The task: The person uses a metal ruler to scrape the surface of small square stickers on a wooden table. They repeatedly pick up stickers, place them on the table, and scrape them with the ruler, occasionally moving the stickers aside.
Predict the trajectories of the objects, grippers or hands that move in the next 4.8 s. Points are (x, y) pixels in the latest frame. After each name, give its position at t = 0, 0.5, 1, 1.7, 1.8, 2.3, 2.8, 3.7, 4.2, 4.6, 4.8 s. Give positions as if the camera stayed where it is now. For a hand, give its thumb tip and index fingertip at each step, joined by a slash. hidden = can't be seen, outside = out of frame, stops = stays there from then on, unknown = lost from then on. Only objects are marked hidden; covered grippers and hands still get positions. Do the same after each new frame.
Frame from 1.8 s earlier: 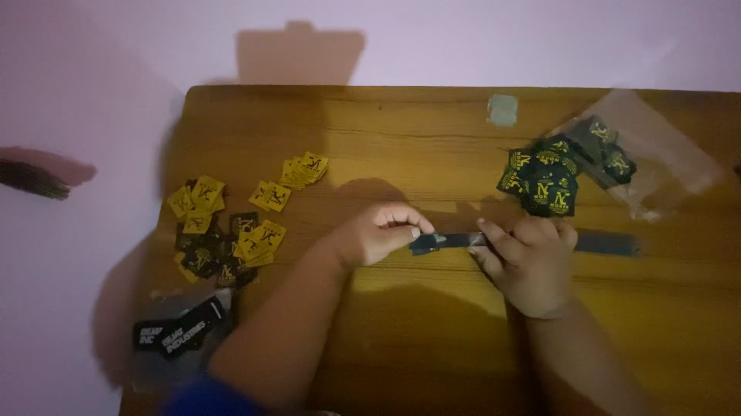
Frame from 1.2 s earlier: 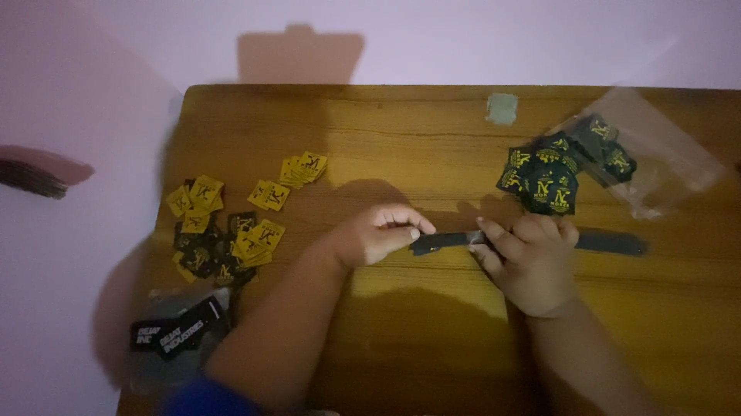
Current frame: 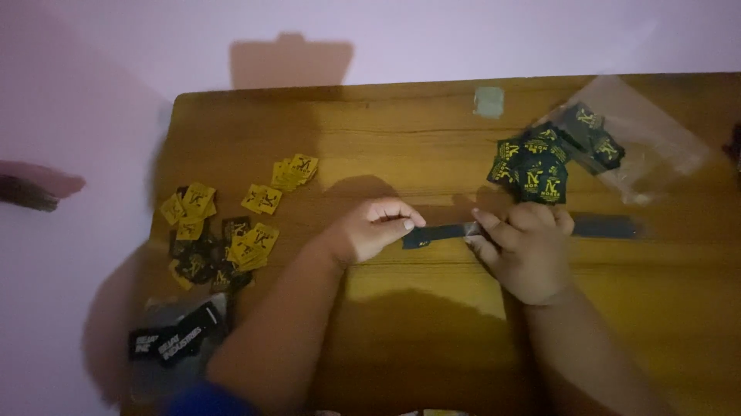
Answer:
metal ruler: (526, 229) (521, 227) (523, 226) (536, 226) (536, 228) (528, 233) (536, 249) (521, 249) (525, 263) (529, 271) (531, 273)
black and yellow square sticker: (416, 238) (416, 238) (411, 235) (419, 224) (422, 225) (405, 203) (443, 262) hidden hidden hidden hidden
left hand: (411, 222)/(424, 221) (413, 222)/(424, 222) (407, 228)/(419, 210) (413, 214)/(416, 202) (414, 219)/(421, 206) (401, 200)/(398, 188) (441, 264)/(439, 256) (312, 178)/(302, 161) (321, 169)/(311, 158) (315, 170)/(319, 168) (318, 170)/(316, 160)
right hand: (474, 238)/(475, 214) (474, 237)/(475, 211) (477, 234)/(479, 206) (482, 233)/(489, 205) (481, 232)/(488, 203) (471, 248)/(476, 218) (453, 270)/(450, 256) (483, 268)/(469, 228) (492, 275)/(470, 224) (492, 275)/(493, 247) (493, 280)/(485, 250)

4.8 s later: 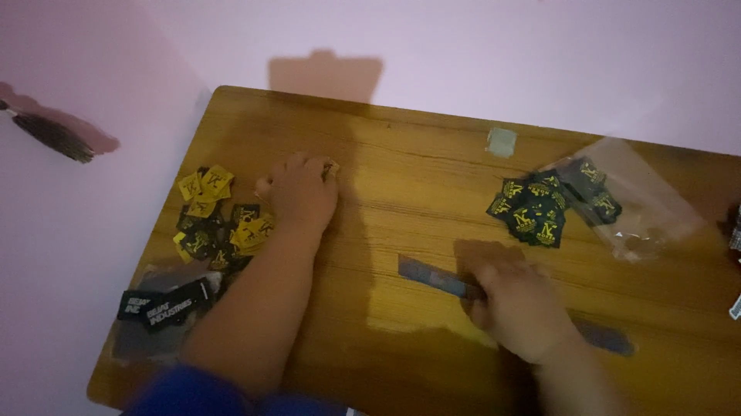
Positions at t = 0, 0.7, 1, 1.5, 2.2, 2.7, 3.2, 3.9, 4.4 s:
metal ruler: (513, 304) (518, 281) (519, 279) (521, 280) (508, 282) stops
black and yellow square sticker: hidden hidden hidden hidden (402, 204) (411, 208) (411, 229) stops
left hand: (329, 172)/(330, 163) (326, 172)/(325, 185) (326, 170)/(326, 189) (322, 165)/(323, 180) (388, 199)/(398, 196) (409, 220)/(411, 215) (409, 220)/(416, 220) (413, 225)/(427, 222) (410, 223)/(424, 219)
right hand: (476, 306)/(473, 277) (483, 269)/(487, 254) (477, 268)/(489, 258) (475, 264)/(478, 244) (454, 272)/(468, 243) (464, 262)/(476, 238) stops

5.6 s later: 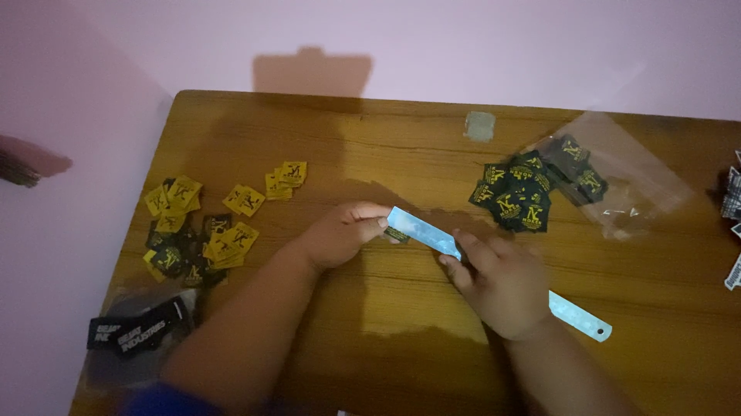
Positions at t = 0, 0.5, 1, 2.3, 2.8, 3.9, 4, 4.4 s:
left hand: (396, 224)/(408, 215) (395, 223)/(410, 215) (389, 223)/(403, 215) (387, 218)/(395, 209) (388, 218)/(395, 208) (385, 220)/(388, 208) (385, 221)/(391, 206) (382, 223)/(388, 212)

